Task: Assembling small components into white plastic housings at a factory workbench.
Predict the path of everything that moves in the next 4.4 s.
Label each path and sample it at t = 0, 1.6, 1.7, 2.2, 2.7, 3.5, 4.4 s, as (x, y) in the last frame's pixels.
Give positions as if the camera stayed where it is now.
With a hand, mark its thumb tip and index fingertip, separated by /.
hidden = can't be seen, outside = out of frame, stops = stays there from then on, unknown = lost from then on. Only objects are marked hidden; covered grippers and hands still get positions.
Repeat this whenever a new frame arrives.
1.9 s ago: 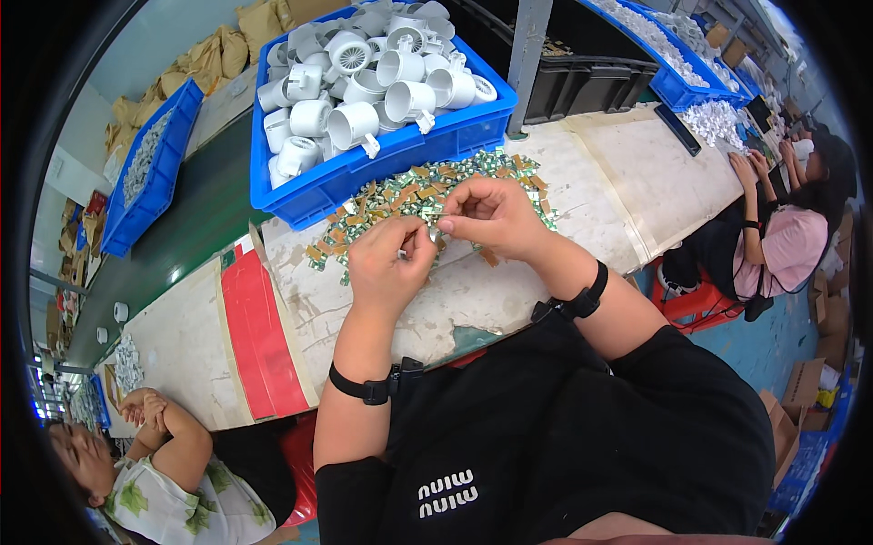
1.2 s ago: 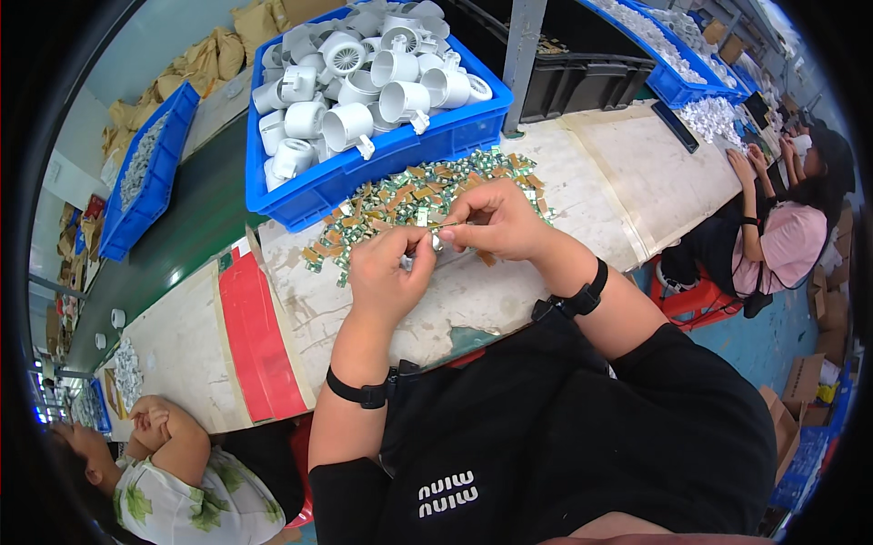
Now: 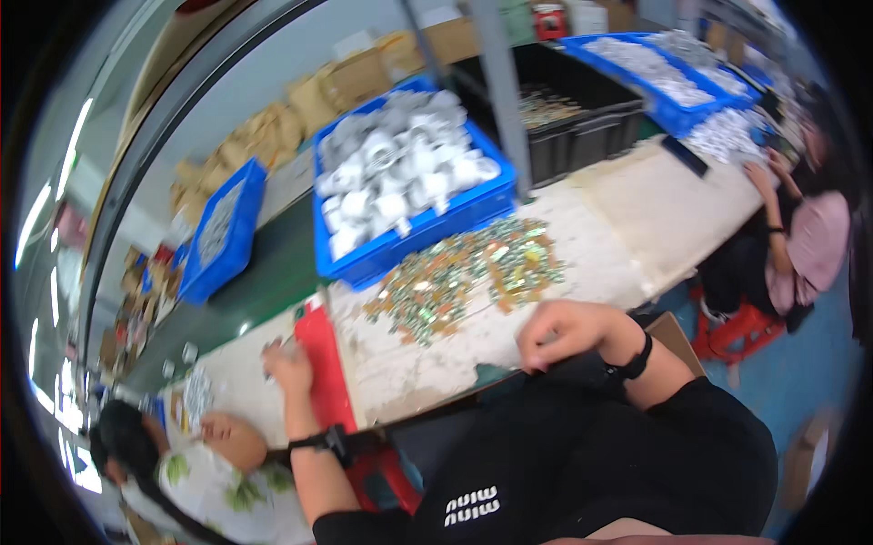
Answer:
left hand: (297, 346)/(277, 338) (441, 357)/(447, 353) (455, 355)/(460, 350) (547, 434)/(551, 422) (428, 239)/(408, 207) (399, 195)/(375, 167) (499, 323)/(508, 310)
right hand: (528, 363)/(543, 362) (624, 474)/(627, 477) (634, 481)/(638, 482) (652, 419)/(649, 423) (604, 355)/(623, 341) (619, 360)/(633, 343) (622, 365)/(643, 358)

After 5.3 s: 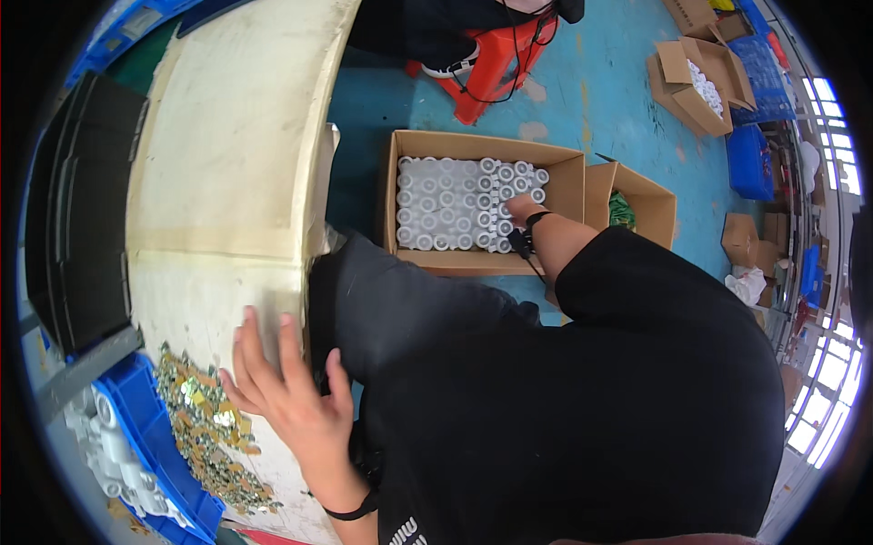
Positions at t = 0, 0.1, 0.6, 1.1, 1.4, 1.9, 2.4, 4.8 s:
handful of white plastic housings: hidden hidden hidden hidden (487, 198) (464, 225) (481, 173) (284, 511)
left hand: (325, 352)/(282, 315) (328, 335)/(283, 292) (313, 333)/(259, 289) (312, 302)/(271, 260) (319, 300)/(281, 259) (329, 293)/(294, 253) (330, 308)/(295, 253) (278, 448)/(253, 438)
right hand: (506, 222)/(508, 213) (491, 212)/(501, 196) (484, 179)/(510, 157) (493, 171)/(512, 160) (476, 179)/(496, 165) (457, 206)/(469, 199) (470, 169)/(469, 156) (519, 167)/(522, 163)

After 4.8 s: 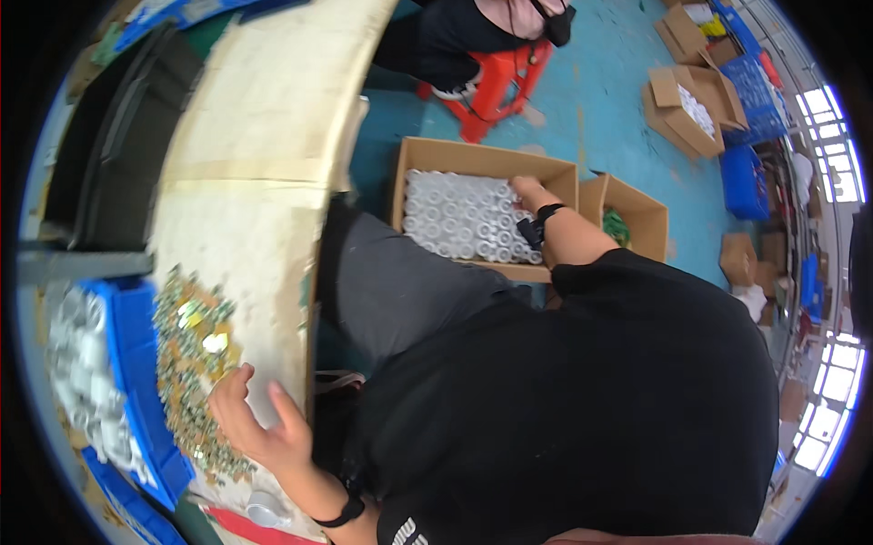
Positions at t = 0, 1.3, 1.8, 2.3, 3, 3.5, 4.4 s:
handful of white plastic housings: hidden hidden (457, 239) (459, 143) hidden (120, 504) hidden
left hand: (266, 391)/(241, 373) (293, 392)/(284, 341) (298, 373)/(289, 327) (339, 350)/(329, 321) (153, 474)/(148, 472) (162, 487)/(160, 489) (188, 495)/(164, 525)
right hand: (491, 192)/(494, 190) (459, 253)/(462, 231) (457, 237)/(466, 219) (458, 139)/(429, 118) unknown

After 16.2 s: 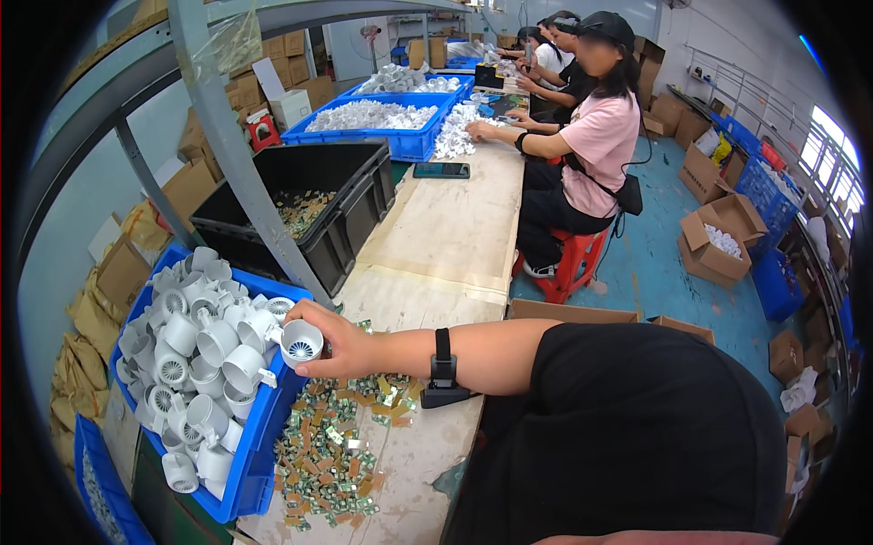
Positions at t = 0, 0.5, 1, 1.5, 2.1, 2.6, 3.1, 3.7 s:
white plastic housing: (301, 343) (302, 342) (300, 338) (311, 406) (289, 425) (301, 423) (301, 427) (305, 420)
right hand: (299, 371)/(289, 331) (300, 371)/(290, 330) (305, 347)/(285, 318) (337, 412)/(290, 405) (313, 371)/(314, 367) (333, 403)/(324, 389) (333, 407)/(326, 406) (297, 383)/(312, 387)

